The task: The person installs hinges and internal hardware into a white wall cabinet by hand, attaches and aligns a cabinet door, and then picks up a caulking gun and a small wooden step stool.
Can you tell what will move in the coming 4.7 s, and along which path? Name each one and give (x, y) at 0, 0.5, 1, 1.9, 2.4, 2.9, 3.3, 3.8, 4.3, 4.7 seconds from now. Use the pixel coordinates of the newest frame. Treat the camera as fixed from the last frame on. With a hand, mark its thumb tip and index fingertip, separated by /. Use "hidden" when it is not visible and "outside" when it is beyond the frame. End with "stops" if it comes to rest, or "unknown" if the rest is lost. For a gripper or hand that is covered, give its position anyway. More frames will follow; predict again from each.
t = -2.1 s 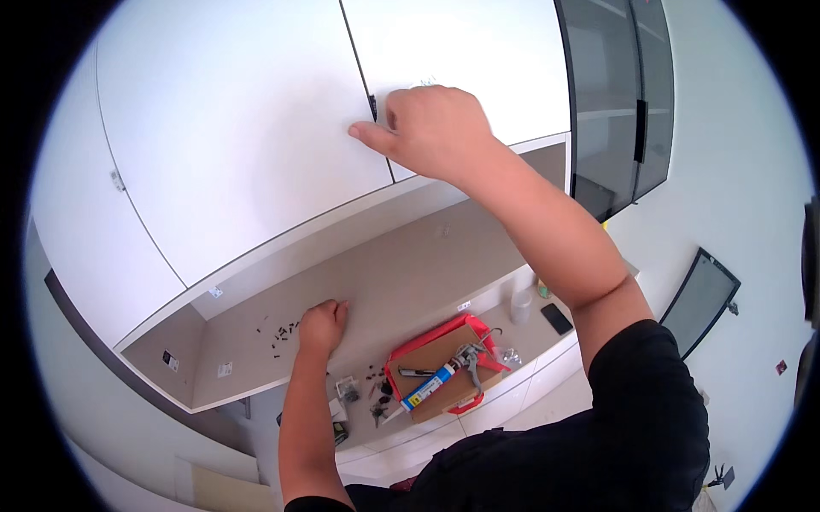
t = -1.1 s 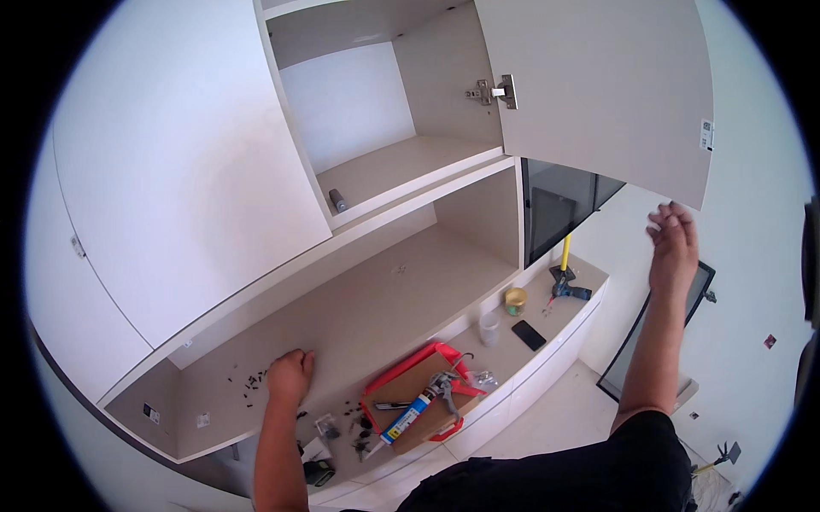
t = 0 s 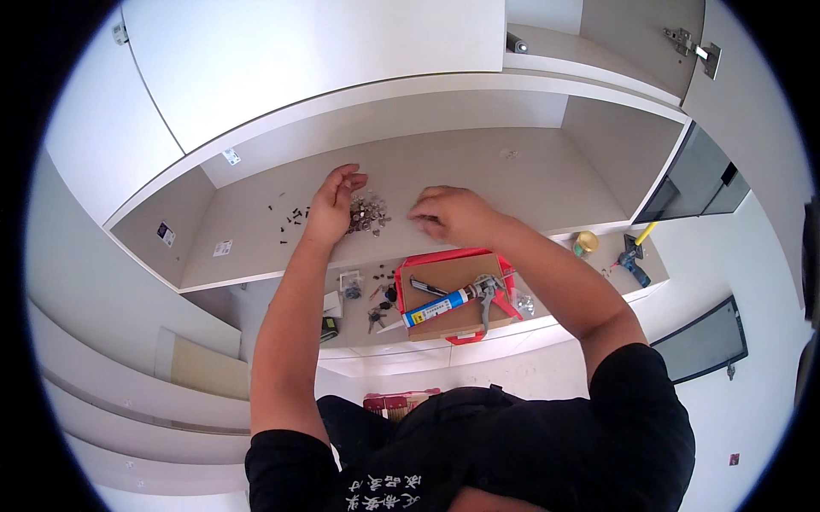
left hand: (348, 181)/(357, 169) (336, 188)/(342, 177) (338, 189)/(342, 182) (339, 189)/(340, 182) (329, 188)/(331, 181) (312, 177)/(316, 171) (324, 175)/(324, 175) (331, 179)/(329, 176) (341, 192)/(342, 189) (352, 199)/(355, 198)
right hand: (424, 227)/(417, 219) (446, 252)/(442, 239) (664, 93)/(664, 80) (690, 60)/(662, 31) (686, 52)/outside (603, 109)/(597, 101) (403, 191)/(397, 185) (383, 194)/(370, 194) (463, 200)/(453, 189) (503, 220)/(497, 205)

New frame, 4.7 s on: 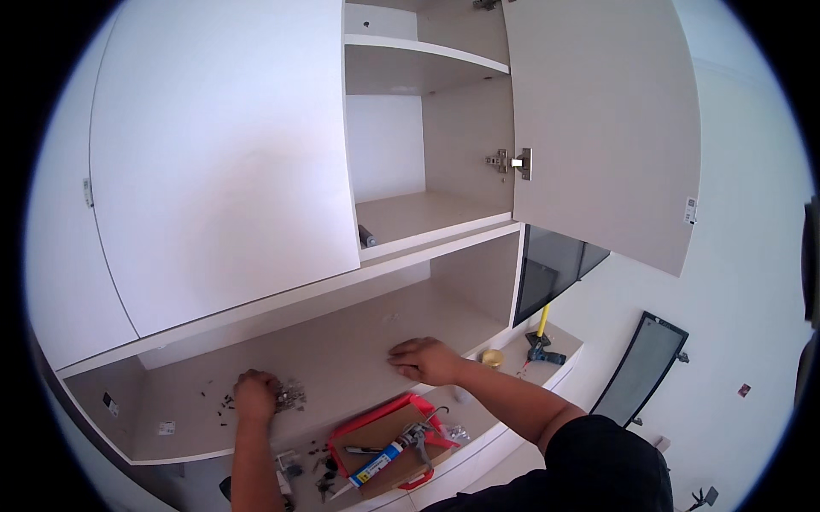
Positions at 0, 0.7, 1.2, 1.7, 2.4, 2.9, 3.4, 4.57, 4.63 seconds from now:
left hand: (270, 384)/(272, 383) (257, 376)/(254, 370) (275, 386)/(272, 381) (270, 380)/(265, 379) (184, 400)/(185, 402) (172, 419)/(169, 416) (186, 424)/(184, 420) (179, 435)/(182, 432) (182, 438)/(183, 435)
right hand: (400, 372)/(392, 362) (414, 373)/(410, 370) (410, 367)/(407, 363) (405, 365)/(401, 360) (412, 350)/(410, 348) (425, 341)/(422, 338) (403, 336)/(404, 330) (397, 368)/(399, 366) (419, 361)/(420, 359)

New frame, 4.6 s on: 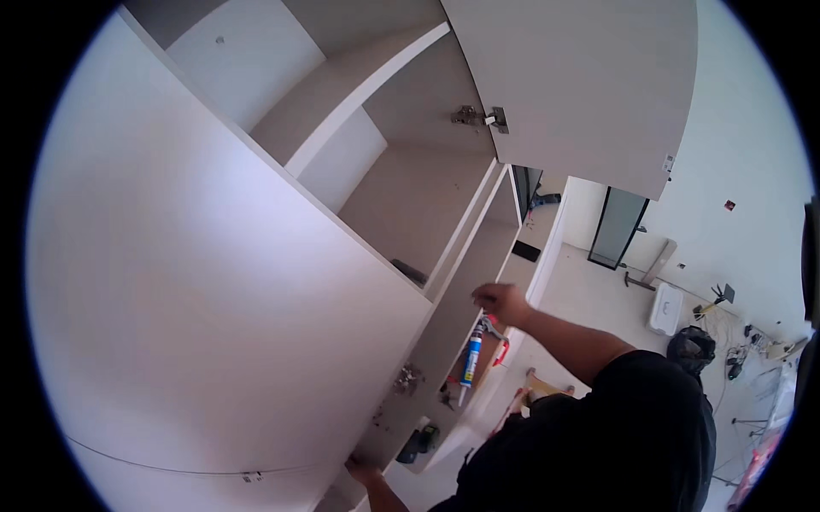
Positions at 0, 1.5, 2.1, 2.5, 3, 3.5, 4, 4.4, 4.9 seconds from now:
white hinged cabinet door: (192, 493) (192, 493) (192, 493) (192, 493) (192, 493) (188, 429) outside hidden hidden
left hand: (353, 456)/(350, 452) (376, 459)/(376, 458) outside outside (431, 502)/(436, 502) (462, 497)/(467, 495) (459, 488)/(467, 487) (446, 496)/(452, 495) outside
right hand: (476, 301)/(475, 297) (486, 169)/(470, 168) (489, 173)/(467, 168) (490, 183)/(469, 177) (289, 454)/(292, 434) (274, 476)/(291, 467) outside outside (394, 476)/(370, 475)

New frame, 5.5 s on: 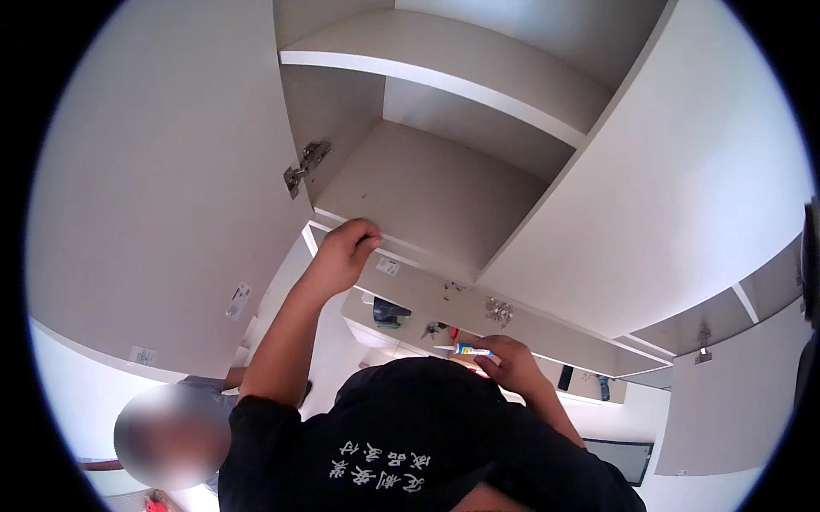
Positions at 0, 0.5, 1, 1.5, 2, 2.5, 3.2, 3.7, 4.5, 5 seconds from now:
left hand: (375, 241)/(372, 238) (410, 200)/(412, 197) (398, 189)/(399, 182) (357, 285)/(358, 263) (359, 319)/(360, 291) (330, 355)/(327, 341) (337, 346)/(337, 334) (368, 296)/(376, 284) (347, 275)/(348, 232) (347, 275)/(350, 230)
right hand: (478, 360)/(477, 345) (473, 368)/(472, 354) (430, 327)/(424, 314) (399, 225)/(392, 211) (379, 236)/(383, 207) (364, 221)/(371, 199) (388, 213)/(372, 198) (391, 211)/(374, 193) (387, 219)/(371, 201) (451, 215)/(450, 200)

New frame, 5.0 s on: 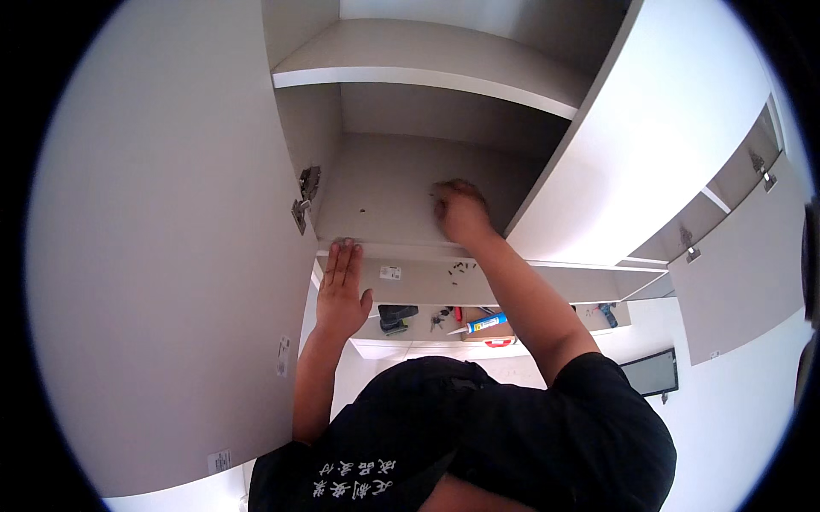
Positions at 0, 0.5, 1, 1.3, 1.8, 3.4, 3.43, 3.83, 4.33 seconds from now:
left hand: (364, 291)/(355, 247) (361, 294)/(351, 248) (362, 296)/(344, 255) (363, 300)/(345, 261) (367, 296)/(354, 259) (357, 296)/(347, 250) (356, 297)/(345, 250) (358, 294)/(343, 250) (353, 299)/(336, 252)
right hand: (442, 204)/(436, 191) (380, 199)/(385, 195) (310, 211)/(313, 212) (314, 230)/(304, 220) (306, 245)/(305, 216) (466, 340)/(464, 336) (468, 337)/(466, 333) (514, 306)/(512, 303) (505, 293)/(505, 293)

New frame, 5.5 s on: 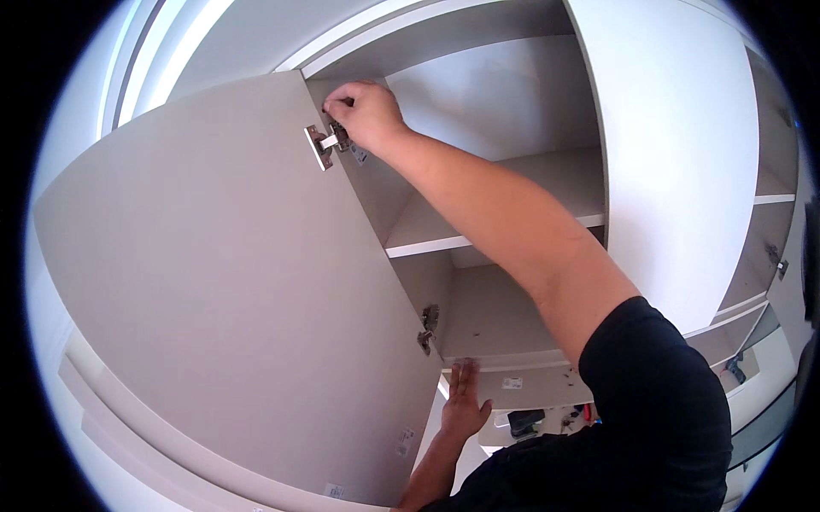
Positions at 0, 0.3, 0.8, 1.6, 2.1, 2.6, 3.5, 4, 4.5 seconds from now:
right hand: (330, 104)/(332, 106) (337, 117)/(330, 112) (329, 132)/(325, 109) (325, 130)/(326, 114) (319, 145)/(327, 116) (567, 440)/(560, 435) (624, 382)/(622, 380) (630, 380)/(632, 377) (597, 388)/(597, 381)

